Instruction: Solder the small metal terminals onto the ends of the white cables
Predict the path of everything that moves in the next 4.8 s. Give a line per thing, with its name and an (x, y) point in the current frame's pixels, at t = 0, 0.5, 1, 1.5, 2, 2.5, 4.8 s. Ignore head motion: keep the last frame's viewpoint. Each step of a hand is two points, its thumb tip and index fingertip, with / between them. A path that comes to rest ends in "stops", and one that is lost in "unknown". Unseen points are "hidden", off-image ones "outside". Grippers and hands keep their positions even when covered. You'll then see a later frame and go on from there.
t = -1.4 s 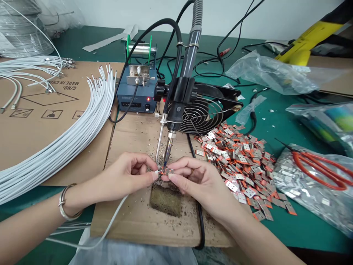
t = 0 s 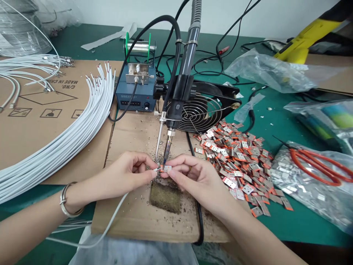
left hand: (160, 174)/(154, 177) (155, 172)/(150, 176) (156, 173)/(152, 176) (156, 174)/(151, 178) (156, 174)/(153, 178) (157, 175)/(153, 178) (91, 170)/(97, 167)

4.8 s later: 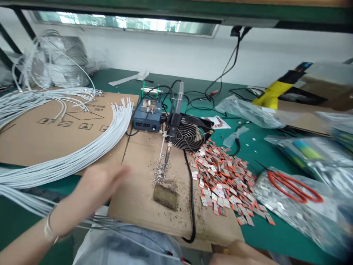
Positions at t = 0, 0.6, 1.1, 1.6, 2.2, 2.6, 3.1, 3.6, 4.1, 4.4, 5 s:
white cable: hidden (100, 115) (68, 219) (73, 213) (79, 203) (74, 202) (75, 201) (72, 204) (77, 204) (82, 206) (78, 205)
left hand: (119, 163)/(119, 164) (94, 122)/(100, 125) outside outside (158, 240)/(155, 254) (155, 238)/(151, 262) (157, 242)/outside (156, 257)/outside (157, 234)/(151, 255) (160, 239)/(162, 243) (159, 233)/(150, 257)

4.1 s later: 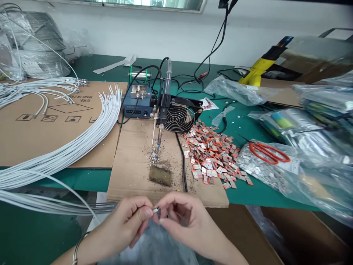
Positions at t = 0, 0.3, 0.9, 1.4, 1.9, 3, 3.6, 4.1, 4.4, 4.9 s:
white cable: (73, 193) (79, 193) (74, 193) (75, 191) (74, 192) (82, 188) (113, 226) (125, 204) (126, 199) (127, 196)
small metal terminal with orange edge: hidden hidden hidden hidden hidden hidden (194, 159) (161, 156) (161, 153) (161, 152)
left hand: (154, 207)/(151, 226) (158, 211)/(160, 214) (156, 206)/(150, 227) (158, 205)/(156, 221) (147, 196)/(150, 194) (154, 200)/(150, 204) (146, 179)/(148, 181) (152, 159)/(154, 159) (154, 156)/(158, 158) (154, 155)/(157, 157)
right hand: (157, 215)/(154, 210) (158, 202)/(164, 214) (158, 208)/(156, 206) (161, 198)/(165, 207) (205, 181)/(203, 176) (190, 177)/(190, 183) (194, 163)/(195, 166) (159, 158)/(159, 157) (159, 153)/(159, 153) (159, 153)/(159, 152)

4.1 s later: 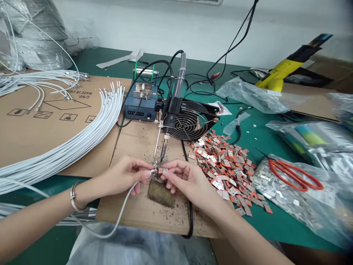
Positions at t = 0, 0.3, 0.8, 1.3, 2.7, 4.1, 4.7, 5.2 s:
white cable: (115, 230) (116, 224) (117, 221) (118, 216) (118, 217) (117, 218) (116, 218) (116, 221)
left hand: (151, 174)/(154, 171) (154, 170)/(158, 171) (154, 169)/(157, 170) (156, 168)/(158, 170) (157, 169)/(157, 173) (156, 170)/(159, 174) (156, 171)/(160, 175) (155, 171)/(156, 174)
right hand: (160, 174)/(160, 170) (160, 168)/(160, 165) (161, 168)/(161, 165) (163, 168)/(161, 164) (164, 169)/(162, 166) (164, 168)/(161, 165) (165, 169)/(162, 166) (163, 172)/(161, 166)

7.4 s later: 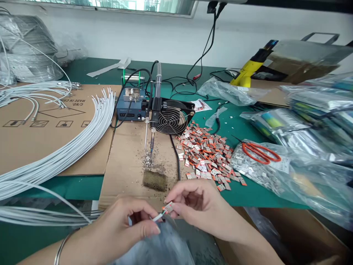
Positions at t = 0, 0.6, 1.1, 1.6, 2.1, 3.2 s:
white cable: (63, 200) (64, 206) (63, 203) (67, 203) (72, 202) (64, 205)
small metal terminal with orange edge: (168, 208) (165, 213) (163, 217) (164, 222) (162, 223) hidden
left hand: (160, 225)/(157, 231) (160, 219)/(156, 224) (159, 225)/(157, 233) (155, 230)/(156, 225) (159, 220)/(160, 235) (154, 232)/(154, 242)
right hand: (167, 206)/(164, 207) (165, 210)/(165, 211) (161, 214)/(161, 217) (163, 220)/(164, 221) (162, 220)/(165, 225) (165, 233)/(163, 229)

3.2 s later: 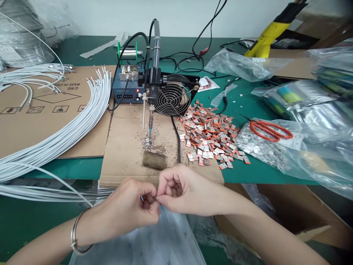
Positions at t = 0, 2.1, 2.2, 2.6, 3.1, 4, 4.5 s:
white cable: hidden (16, 195) (26, 195) (54, 185) (52, 182) (55, 181) (60, 181)
left hand: (153, 205)/(154, 213) (179, 166)/(183, 194) (174, 181)/(177, 194) (150, 193)/(151, 197) (147, 197)/(145, 204) (150, 195)/(147, 203) (149, 200)/(148, 216)

